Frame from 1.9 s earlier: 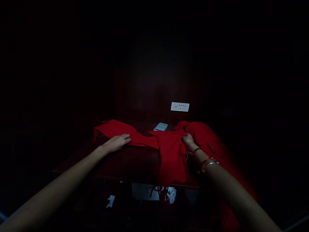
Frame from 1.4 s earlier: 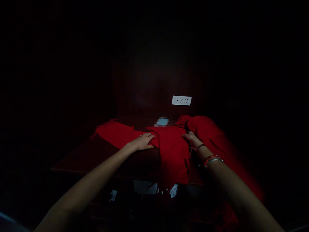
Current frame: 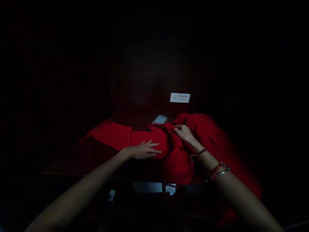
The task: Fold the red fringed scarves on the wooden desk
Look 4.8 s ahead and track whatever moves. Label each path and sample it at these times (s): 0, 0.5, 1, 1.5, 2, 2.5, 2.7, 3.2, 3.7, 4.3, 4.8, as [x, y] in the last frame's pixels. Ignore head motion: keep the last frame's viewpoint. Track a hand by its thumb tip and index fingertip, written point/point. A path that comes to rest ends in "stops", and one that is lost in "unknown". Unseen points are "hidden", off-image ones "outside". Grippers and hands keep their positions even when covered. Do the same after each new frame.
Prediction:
red fringed scarf: [157, 140] [162, 138] [163, 138] [166, 141] [164, 139] [164, 140] [163, 139] [164, 140] [160, 140] [157, 143] [164, 143]
left hand: [156, 155]/[161, 152] [163, 142]/[159, 133] [163, 139]/[162, 132] [166, 144]/[166, 136] [160, 144]/[158, 135] [162, 145]/[158, 136] [159, 148]/[155, 138] [164, 157]/[161, 147] [160, 156]/[154, 145] [150, 155]/[142, 142] [141, 147]/[138, 139]
right hand: [172, 130]/[170, 131] [187, 145]/[189, 137] [184, 141]/[187, 134] [180, 157]/[179, 146] [178, 145]/[182, 138] [183, 138]/[183, 134] [190, 138]/[188, 132] [171, 139]/[170, 130] [170, 131]/[168, 129] [159, 148]/[157, 138] [162, 149]/[162, 139]

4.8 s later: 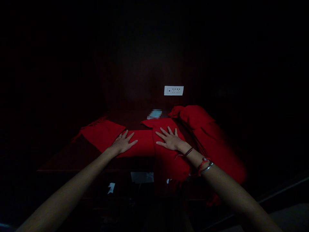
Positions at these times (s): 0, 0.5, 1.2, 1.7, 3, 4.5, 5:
red fringed scarf: [152, 137] [152, 137] [152, 137] [159, 132] [160, 133] stops
left hand: [137, 142]/[133, 133] [164, 138]/[158, 129] [157, 130]/[158, 124] [162, 147]/[164, 143] [161, 146]/[166, 146] [166, 146]/[168, 146] [163, 147]/[163, 149]
right hand: [157, 142]/[157, 132] [173, 133]/[177, 128] [169, 135]/[172, 127] [185, 144]/[184, 135] [189, 145]/[182, 139] [192, 146]/[191, 141] [190, 142]/[186, 139]

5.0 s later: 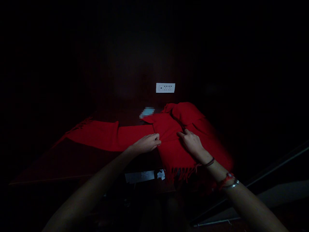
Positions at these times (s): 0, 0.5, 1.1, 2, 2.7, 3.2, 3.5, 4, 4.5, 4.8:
left hand: [157, 145]/[157, 146] [160, 138]/[160, 139] [157, 145]/[157, 146] [155, 130]/[158, 126] [151, 129]/[156, 125] [160, 139]/[161, 129] [159, 143]/[159, 129] [158, 138]/[160, 129] [161, 146]/[158, 130] [159, 147]/[157, 128]
right hand: [183, 138]/[179, 135] [182, 136]/[178, 134] [180, 136]/[178, 134] [160, 149]/[154, 143] [165, 146]/[162, 136] unknown

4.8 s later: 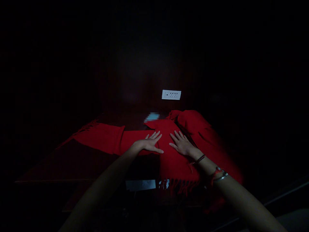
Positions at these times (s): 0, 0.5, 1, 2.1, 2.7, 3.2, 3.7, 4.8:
red fringed scarf: [156, 137] [151, 139] [149, 140] [152, 146] [131, 142] [128, 141] [130, 138] [131, 137]
left hand: [163, 154]/[162, 135] [112, 126]/[107, 120] [107, 117]/[110, 110] [152, 145]/[154, 135] [139, 139]/[135, 123] [107, 126]/[106, 116] [147, 129]/[143, 124] [136, 125]/[135, 122]
right hand: [170, 142]/[171, 133] [162, 132]/[160, 131] [155, 127]/[153, 128] [165, 145]/[159, 140] [143, 126]/[138, 123] [155, 145]/[154, 139] [162, 137]/[161, 139] [162, 136]/[163, 138]

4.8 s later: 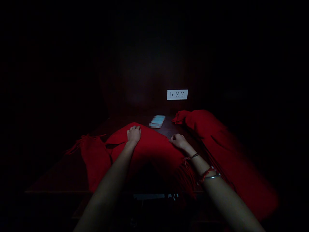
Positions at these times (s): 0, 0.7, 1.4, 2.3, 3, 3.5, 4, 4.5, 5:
red fringed scarf: [136, 142] [138, 144] [137, 143] [134, 147] [134, 147] [134, 147] [135, 146] [134, 147] [134, 149]
left hand: [141, 129]/[141, 125] [146, 130]/[146, 124] [150, 138]/[148, 128] [147, 144]/[149, 136] [155, 147]/[158, 140] [156, 176]/[165, 165] [153, 171]/[159, 166] [153, 157]/[158, 147] [147, 151]/[152, 143]
right hand: [170, 140]/[171, 142] [172, 137]/[172, 137] [170, 135]/[171, 136] [160, 166]/[153, 164] [170, 163]/[166, 151] [171, 155]/[169, 145] [167, 141]/[167, 138] [163, 142]/[161, 134] [161, 163]/[158, 152]

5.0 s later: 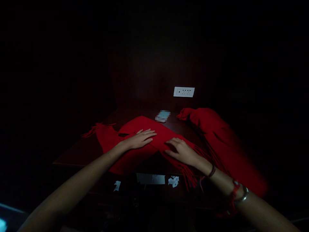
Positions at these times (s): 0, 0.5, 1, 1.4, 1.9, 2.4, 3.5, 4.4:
left hand: [153, 140]/[158, 134] [147, 132]/[148, 126] [138, 125]/[139, 126] [138, 132]/[140, 127] [155, 123]/[152, 121] [150, 118]/[151, 117] [162, 145]/[163, 141] [158, 148]/[162, 139]
right hand: [165, 150]/[164, 141] [170, 157]/[163, 154] unknown

